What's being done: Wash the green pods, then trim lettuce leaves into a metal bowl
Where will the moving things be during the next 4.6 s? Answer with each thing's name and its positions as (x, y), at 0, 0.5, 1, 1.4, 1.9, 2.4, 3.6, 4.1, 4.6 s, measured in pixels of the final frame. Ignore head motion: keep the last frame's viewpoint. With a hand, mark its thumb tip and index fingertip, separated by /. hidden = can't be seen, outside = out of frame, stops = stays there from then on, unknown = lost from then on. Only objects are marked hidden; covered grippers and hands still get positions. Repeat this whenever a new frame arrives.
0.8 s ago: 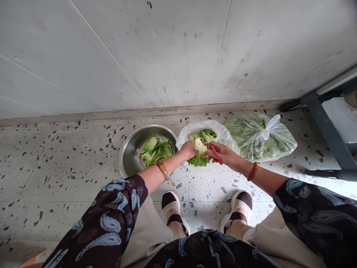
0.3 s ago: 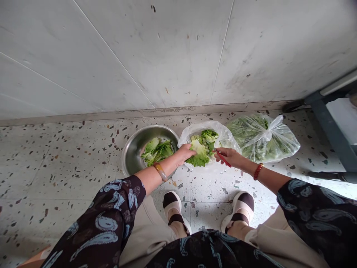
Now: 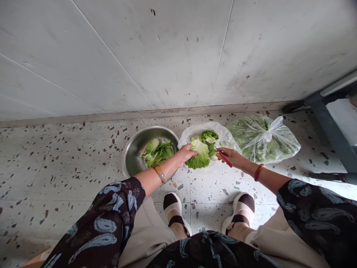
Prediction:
red-handled scissors: (222, 156) (220, 159) (223, 162) (219, 160) (224, 157) (219, 159) (230, 144) (216, 134) (213, 137)
broad green lettuce leaf: (200, 156) (202, 159) (201, 160) (202, 163) (197, 159) (157, 150) stops
pale-stemmed lettuce piece: hidden hidden hidden hidden hidden (199, 147) (205, 143) (203, 152) (200, 155)
right hand: (214, 155)/(215, 155) (212, 160)/(213, 161) (215, 163)/(213, 161) (211, 162)/(213, 163) (216, 154)/(215, 154) (212, 158)/(215, 160) (223, 143)/(223, 144) (208, 139)/(208, 129) (205, 146)/(202, 132)

